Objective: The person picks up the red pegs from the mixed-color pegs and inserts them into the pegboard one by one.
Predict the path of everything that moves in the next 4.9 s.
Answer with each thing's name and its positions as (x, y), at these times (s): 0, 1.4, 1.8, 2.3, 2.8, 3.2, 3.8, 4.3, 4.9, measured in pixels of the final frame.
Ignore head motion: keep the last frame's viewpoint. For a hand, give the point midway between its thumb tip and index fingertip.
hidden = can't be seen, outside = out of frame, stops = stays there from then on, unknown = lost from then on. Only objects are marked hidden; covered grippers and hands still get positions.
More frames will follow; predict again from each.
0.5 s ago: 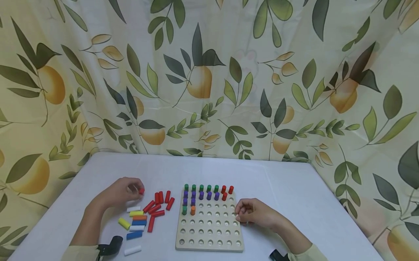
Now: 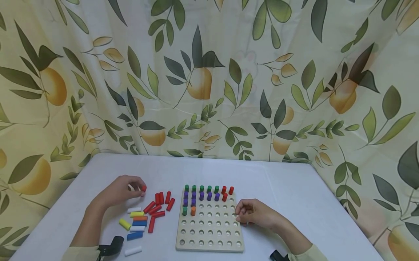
red peg: (143, 189) (171, 179) (179, 178) (190, 178) (200, 180) (207, 183) (218, 186) (226, 188) (233, 190)
left hand: (154, 192) (179, 184) (188, 182) (199, 182) (209, 184) (216, 186) (227, 189) (235, 191) (242, 192)

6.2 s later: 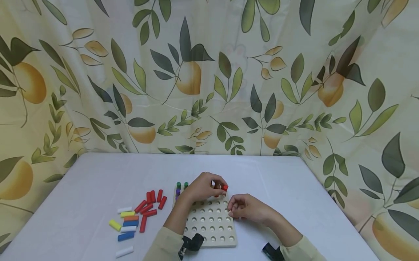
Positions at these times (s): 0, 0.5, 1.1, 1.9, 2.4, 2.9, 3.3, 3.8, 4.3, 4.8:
left hand: (234, 190) (234, 190) (235, 190) (234, 191) (234, 190) (234, 191) (234, 191) (232, 188) (225, 186) (213, 185)

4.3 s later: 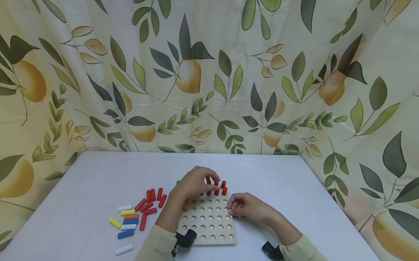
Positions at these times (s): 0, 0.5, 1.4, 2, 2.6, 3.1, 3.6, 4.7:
left hand: (225, 185) (212, 184) (192, 184) (179, 186) (162, 188) (155, 192) (157, 194) (154, 198)

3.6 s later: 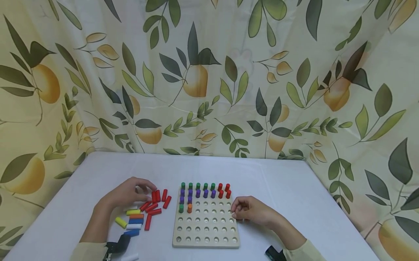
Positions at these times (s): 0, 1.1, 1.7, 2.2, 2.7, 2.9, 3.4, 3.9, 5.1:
red peg: (145, 206) (143, 203) (143, 195) (143, 194) (143, 193) (144, 189) (146, 185) (152, 181) (172, 184)
left hand: (163, 195) (159, 198) (155, 195) (153, 196) (153, 195) (154, 193) (155, 189) (160, 185) (180, 187)

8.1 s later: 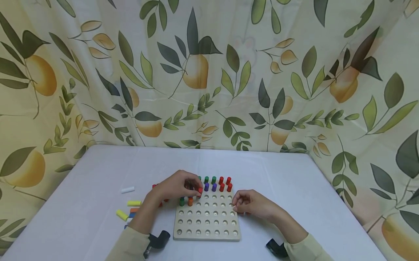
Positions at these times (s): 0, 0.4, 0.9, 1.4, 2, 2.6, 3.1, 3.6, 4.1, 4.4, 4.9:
left hand: (209, 192) (209, 194) (207, 193) (207, 193) (207, 193) (207, 192) (207, 193) (207, 193) (207, 193) (207, 192) (199, 186)

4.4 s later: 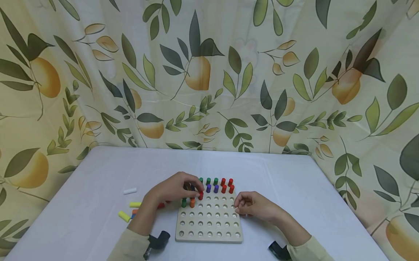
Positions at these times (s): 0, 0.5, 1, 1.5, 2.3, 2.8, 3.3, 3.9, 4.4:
left hand: (208, 193) (201, 187) (187, 185) (174, 184) (164, 189) (161, 192) (156, 191) (162, 193) (163, 196)

